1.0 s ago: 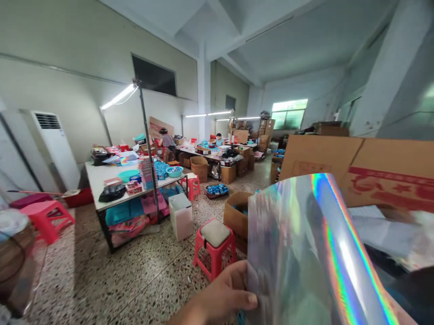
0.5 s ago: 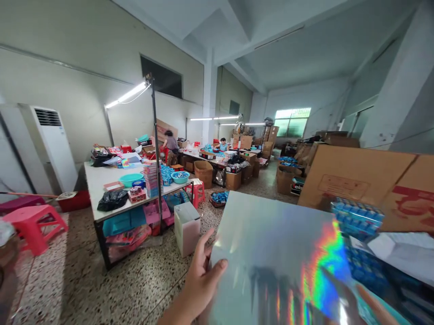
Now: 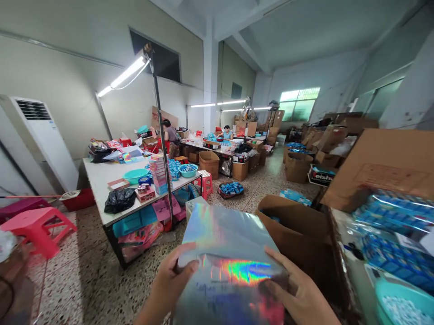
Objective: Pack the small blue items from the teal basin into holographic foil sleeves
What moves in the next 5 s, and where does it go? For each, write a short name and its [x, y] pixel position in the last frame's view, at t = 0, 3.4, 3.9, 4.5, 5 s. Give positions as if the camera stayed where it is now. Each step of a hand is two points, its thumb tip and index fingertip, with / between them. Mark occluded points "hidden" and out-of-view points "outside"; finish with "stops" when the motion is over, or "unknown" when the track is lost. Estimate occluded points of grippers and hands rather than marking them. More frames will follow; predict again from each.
holographic foil sheet: [229, 266] [340, 235] [380, 266] outside outside
small holographic sticker strip: hidden [296, 188] [349, 201] [379, 192] [393, 212]
left hand: [197, 263]/[195, 246] [297, 186]/[290, 184] [348, 194]/[338, 189] [382, 191]/[378, 190] [399, 212]/[399, 215]
right hand: [268, 278]/[263, 249] [361, 216]/[364, 222] outside outside outside

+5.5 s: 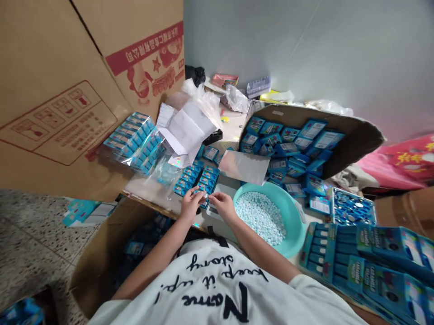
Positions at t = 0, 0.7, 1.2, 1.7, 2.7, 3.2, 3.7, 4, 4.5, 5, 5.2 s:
holographic foil sheet: [244, 167] [244, 167] [244, 167] [244, 167] [223, 199] [215, 192] [210, 203] [209, 205] [210, 209] [246, 179] [249, 179]
left hand: [203, 190]/[199, 187] [203, 190]/[204, 190] [202, 191]/[202, 187] [194, 187]/[195, 183] [223, 192]/[228, 169] [203, 199]/[207, 189] [200, 188]/[202, 190] [205, 192]/[213, 185] [205, 205]/[213, 198] [196, 186]/[188, 183] [199, 186]/[192, 183]

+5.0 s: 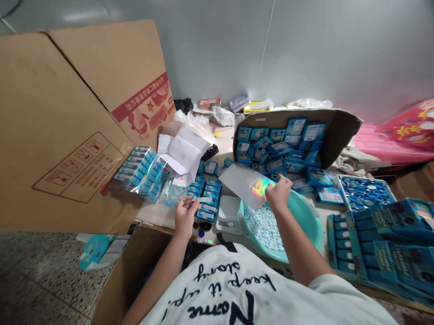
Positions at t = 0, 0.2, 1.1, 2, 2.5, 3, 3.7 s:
small holographic sticker strip: [202, 200] [206, 199] [214, 200] [212, 200] [214, 199] [212, 199] [215, 210]
left hand: [199, 200]/[192, 198] [202, 199]/[196, 198] [209, 196]/[208, 192] [212, 196]/[212, 201] [212, 197]/[214, 197] [208, 196]/[206, 194] [217, 213]/[219, 213]
right hand: [270, 182]/[274, 174] [241, 190]/[239, 182] [219, 201]/[222, 198] [217, 201]/[218, 201] [219, 200]/[221, 200] [216, 198]/[222, 204] [219, 214]/[216, 212]

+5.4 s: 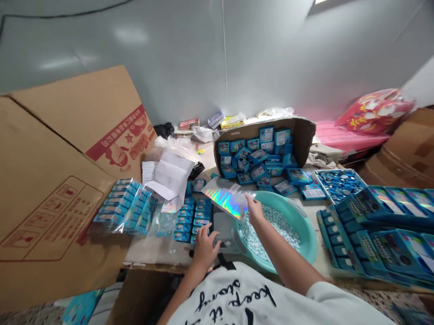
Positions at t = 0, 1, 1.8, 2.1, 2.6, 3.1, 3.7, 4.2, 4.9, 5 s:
holographic foil sheet: [229, 196] [215, 231] [251, 190] [252, 190] [252, 190] [252, 190] [252, 190] [250, 193] [209, 231] [205, 242]
small holographic sticker strip: hidden hidden [199, 222] [202, 213] [203, 212] [205, 212] [203, 213] hidden hidden hidden
left hand: [216, 239]/[218, 232] [205, 234]/[201, 216] [195, 220]/[196, 222] [199, 213]/[199, 217] [201, 211]/[199, 213] [201, 211]/[200, 211] [196, 209]/[196, 207] [195, 224]/[195, 221] [204, 224]/[208, 210] [198, 230]/[200, 217]
right hand: [244, 193]/[245, 198] [217, 226]/[212, 219] [244, 196]/[253, 184] [205, 212]/[205, 206] [206, 210]/[206, 211] [212, 210]/[209, 207] [212, 214]/[214, 201] [270, 194]/[273, 193] [214, 220]/[207, 219] [208, 221]/[203, 220]

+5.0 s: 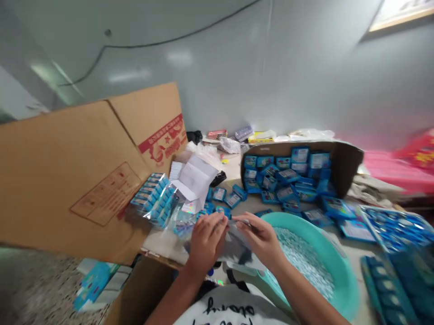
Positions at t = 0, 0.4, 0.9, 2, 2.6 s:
holographic foil sheet: [229, 244] [216, 246] [262, 198] [268, 203] [268, 203]
small holographic sticker strip: hidden hidden [210, 236] [223, 209] [222, 208]
left hand: [224, 230]/[229, 218] [223, 250]/[221, 231] [204, 237]/[203, 238] [218, 204]/[219, 207] [211, 203]/[215, 206]
right hand: [237, 223]/[232, 221] [224, 227]/[222, 220] [285, 199]/[288, 194] [226, 209]/[226, 212] [229, 206]/[227, 205]

